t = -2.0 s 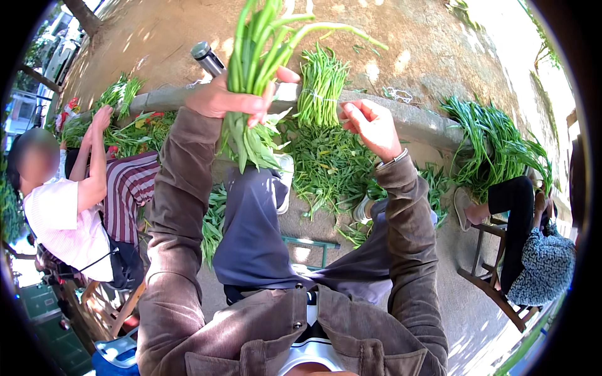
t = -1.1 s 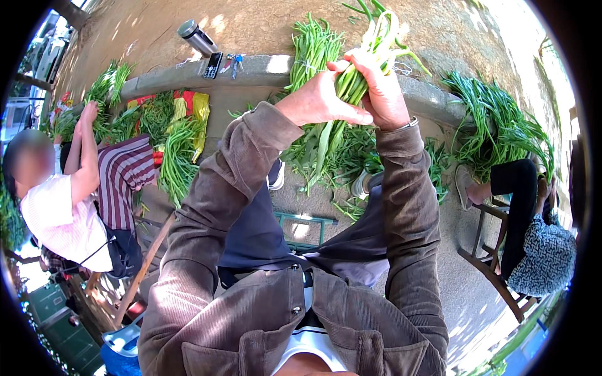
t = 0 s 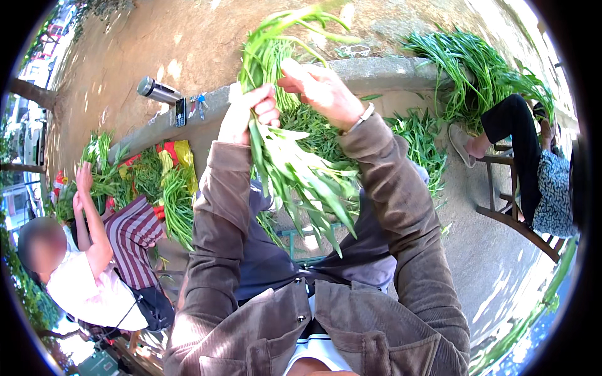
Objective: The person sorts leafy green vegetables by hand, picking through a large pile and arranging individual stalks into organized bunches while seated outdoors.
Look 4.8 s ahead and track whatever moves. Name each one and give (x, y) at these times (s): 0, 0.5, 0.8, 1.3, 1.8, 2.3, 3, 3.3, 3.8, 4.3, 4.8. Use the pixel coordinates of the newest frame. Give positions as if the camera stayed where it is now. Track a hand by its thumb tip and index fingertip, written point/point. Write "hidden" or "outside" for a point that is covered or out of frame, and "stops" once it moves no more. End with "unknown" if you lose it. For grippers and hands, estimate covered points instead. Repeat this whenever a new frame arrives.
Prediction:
bunch of water spinach: (262, 118) (230, 118) (236, 119) (233, 113) (224, 104) (228, 106) (145, 156) (166, 204) (194, 173) (245, 195) (237, 192)
left hand: (266, 84)/(270, 93) (227, 76)/(231, 85) (234, 77)/(237, 86) (224, 74)/(227, 82) (214, 74)/(216, 79) (217, 72)/(218, 79) (135, 123)/(138, 131) (166, 185)/(165, 186) (204, 174)/(191, 170) (257, 208)/(247, 198) (248, 207)/(238, 198)
right hand: (288, 69)/(283, 77) (301, 90)/(294, 84) (274, 131)/(272, 122) (297, 88)/(292, 87) (286, 103)/(283, 90) (266, 120)/(268, 118) (299, 99)/(302, 77) (292, 108)/(292, 99) (292, 127)/(289, 119) (283, 146)/(278, 139) (286, 135)/(282, 128)

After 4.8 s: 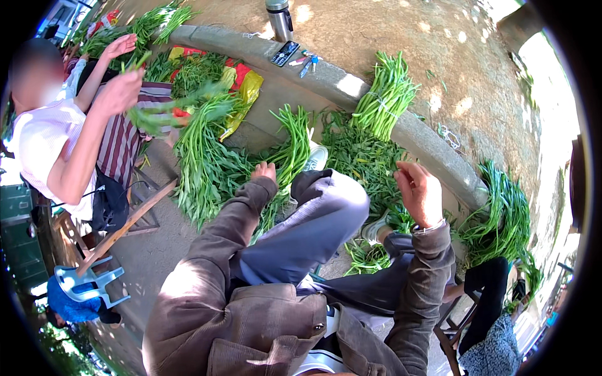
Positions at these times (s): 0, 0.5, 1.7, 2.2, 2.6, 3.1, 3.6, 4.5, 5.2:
bunch of water spinach: hidden hidden hidden hidden (413, 271) (400, 263) (402, 273) (453, 303) (447, 231)
left hand: (274, 182)/(271, 168) (459, 157)/(458, 138) (404, 178)/(408, 164) (399, 182)/(407, 170) (398, 187)/(405, 175) (398, 191)/(404, 180) (398, 191)/(405, 180) (392, 175)/(398, 163) (431, 122)/(428, 116)
right hand: (401, 174)/(402, 166) (479, 172)/(479, 168) (377, 267)/(384, 270) (373, 263)/(384, 267) (402, 277)/(400, 276) (379, 258)/(392, 268) (387, 273)/(385, 276) (444, 312)/(439, 314) (443, 250)/(448, 243)

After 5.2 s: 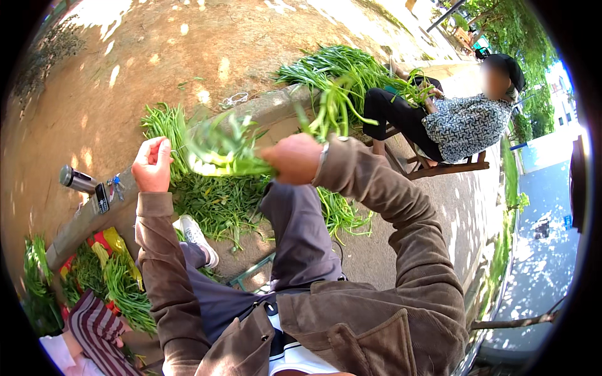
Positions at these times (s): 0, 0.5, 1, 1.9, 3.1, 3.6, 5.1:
bunch of water spinach: (263, 162) (228, 187) (216, 188) (219, 173) (145, 176) (159, 167) (152, 170)
left hand: (167, 141)/(166, 139) (221, 168)/(229, 164) (215, 169)/(220, 157) (226, 199)/(233, 170) (149, 152)/(151, 159) (167, 148)/(170, 143) (133, 140)/(142, 136)
right hand: (278, 172)/(276, 164) (225, 217)/(227, 212) (219, 229)/(213, 218) (203, 141)/(193, 113) (201, 154)/(204, 157) (185, 167)/(184, 158) (190, 137)/(186, 137)

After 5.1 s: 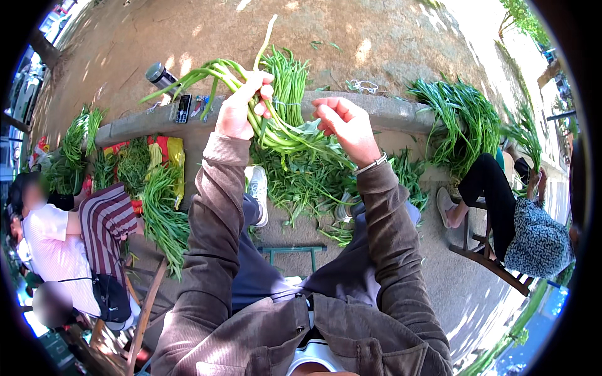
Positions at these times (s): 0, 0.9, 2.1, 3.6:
bunch of water spinach: (262, 120) (258, 119) (283, 117) (301, 134)
left hand: (256, 77)/(268, 78) (268, 87)/(277, 89) (306, 109)/(311, 114) (323, 137)/(323, 146)
right hand: (322, 109)/(315, 106) (322, 128)/(317, 132) (340, 115)/(336, 105) (365, 94)/(354, 98)

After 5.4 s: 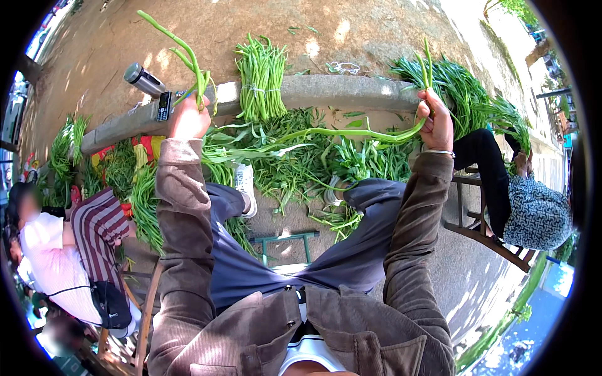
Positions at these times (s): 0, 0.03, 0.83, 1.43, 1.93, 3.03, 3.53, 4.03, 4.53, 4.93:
bunch of water spinach: (196, 118) (196, 117) (279, 123) (279, 116) (238, 102) (253, 108) (260, 107) (252, 98) (238, 96) (236, 98)
small bunch of water spinach stalks: (400, 137) (403, 138) (380, 116) (326, 92) (338, 91) (389, 116) (373, 106) (311, 99) (308, 102) (334, 100)
left hand: (201, 106)/(203, 100) (201, 106)/(203, 100) (305, 134)/(303, 128) (299, 124)/(302, 121) (267, 103)/(276, 91) (276, 97)/(283, 93) (285, 96)/(291, 93) (272, 79)/(275, 77) (257, 70)/(262, 69) (254, 68)/(257, 67)
right hand: (431, 92)/(422, 95) (434, 93)/(424, 95) (395, 61)/(384, 64) (328, 54)/(312, 50) (353, 45)/(342, 51) (426, 66)/(418, 73) (393, 56)/(383, 61) (284, 90)/(284, 78) (285, 93)/(283, 96) (319, 72)/(316, 75)

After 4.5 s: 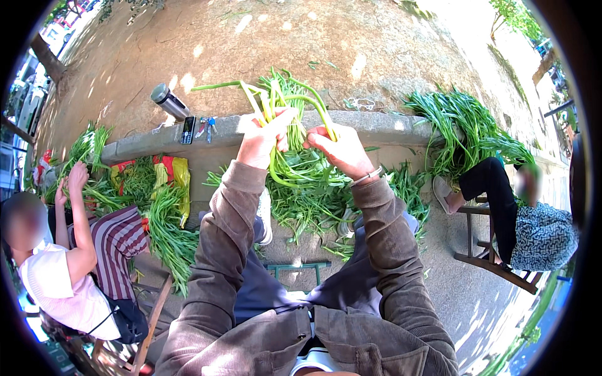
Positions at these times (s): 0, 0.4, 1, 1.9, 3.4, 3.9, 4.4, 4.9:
bunch of water spinach: (271, 136) (270, 138) (293, 142) (267, 138) (285, 136) (253, 133) (323, 163) (312, 166)
small bunch of water spinach stalks: (334, 146) (357, 144) (343, 148) (364, 149) (355, 134) (420, 145) (372, 138) (364, 133)
left hand: (290, 114)/(294, 112) (287, 112)/(290, 111) (314, 131)/(316, 124) (282, 116)/(291, 119) (299, 129)/(304, 122) (262, 124)/(263, 120) (327, 167)/(335, 156) (335, 175)/(326, 152)
right hand: (314, 137)/(311, 139) (345, 118)/(342, 120) (325, 130)/(320, 129) (343, 124)/(342, 121) (373, 103)/(363, 115) (441, 117)/(430, 114) (384, 101)/(376, 103) (372, 102)/(359, 99)

